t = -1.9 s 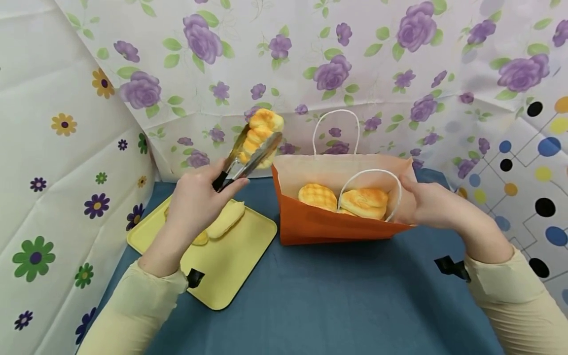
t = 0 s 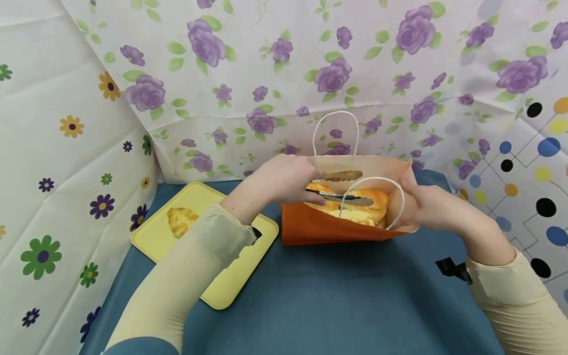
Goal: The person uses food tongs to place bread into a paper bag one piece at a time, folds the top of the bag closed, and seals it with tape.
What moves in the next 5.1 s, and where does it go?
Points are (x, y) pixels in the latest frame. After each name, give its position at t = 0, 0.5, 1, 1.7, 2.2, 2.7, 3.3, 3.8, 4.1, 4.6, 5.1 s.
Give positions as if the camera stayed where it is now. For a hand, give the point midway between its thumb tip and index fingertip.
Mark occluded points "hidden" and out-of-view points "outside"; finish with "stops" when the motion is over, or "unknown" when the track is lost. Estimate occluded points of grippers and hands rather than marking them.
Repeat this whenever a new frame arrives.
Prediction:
metal food tongs with black handle: (327, 188) (313, 181) (266, 171) (191, 201) (158, 233) (173, 238) (176, 244) stops
left hand: (315, 197) (302, 192) (265, 175) (190, 203) (163, 244) (177, 249) stops

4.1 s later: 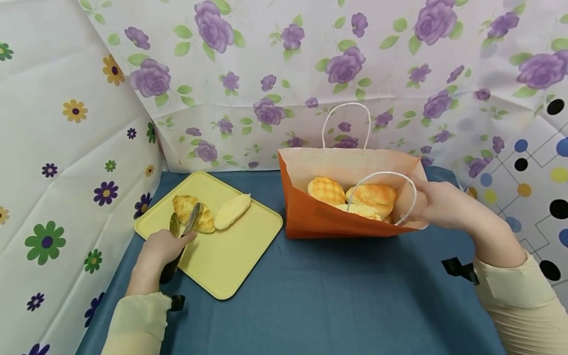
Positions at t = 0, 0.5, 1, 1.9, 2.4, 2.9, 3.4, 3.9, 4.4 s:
croissant: (194, 214) (194, 214) (194, 214) (194, 214) (194, 214) (194, 214) (194, 214) (184, 215) (183, 209)

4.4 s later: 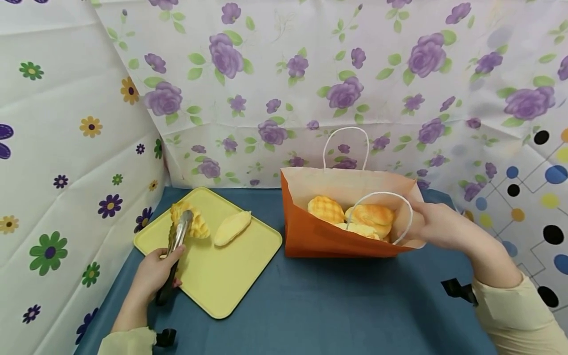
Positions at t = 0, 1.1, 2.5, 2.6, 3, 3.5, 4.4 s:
metal food tongs with black handle: (176, 248) (183, 223) (259, 179) (267, 177) (291, 172) (311, 173) (324, 183)
croissant: (190, 220) (202, 188) (302, 161) (308, 161) (333, 164) (354, 169) (360, 189)
left hand: (178, 247) (190, 222) (254, 182) (261, 181) (283, 176) (299, 176) (320, 186)

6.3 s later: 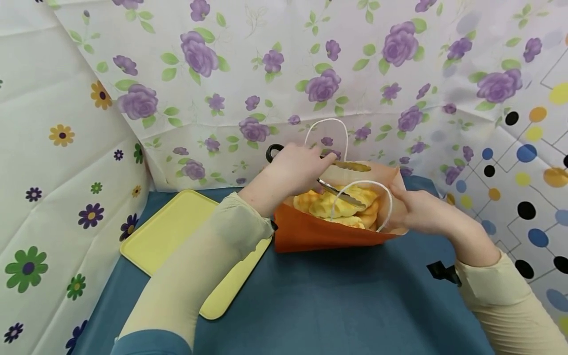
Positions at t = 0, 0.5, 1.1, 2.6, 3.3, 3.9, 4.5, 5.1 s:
metal food tongs with black handle: (325, 177) (317, 172) (234, 186) (194, 242) (193, 243) (192, 241) (190, 223) (201, 191)
pale oval bread roll: (219, 229) (219, 229) (219, 229) (219, 229) (217, 227) (216, 224) (217, 201) (237, 167)
left hand: (325, 177) (316, 173) (233, 185) (196, 238) (196, 238) (194, 238) (192, 221) (202, 190)

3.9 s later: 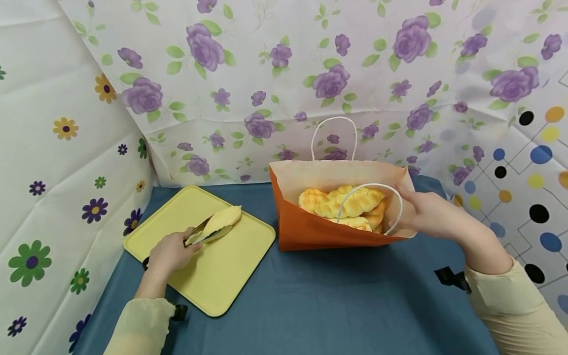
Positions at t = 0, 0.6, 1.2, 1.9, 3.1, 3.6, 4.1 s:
metal food tongs with black handle: (196, 238) (194, 220) (206, 188) (263, 171) (256, 185) (251, 269) hidden
pale oval bread roll: (221, 222) (222, 199) (243, 164) (310, 160) (288, 186) stops
left hand: (198, 234) (196, 217) (207, 187) (265, 173) (258, 189) (254, 259) unknown

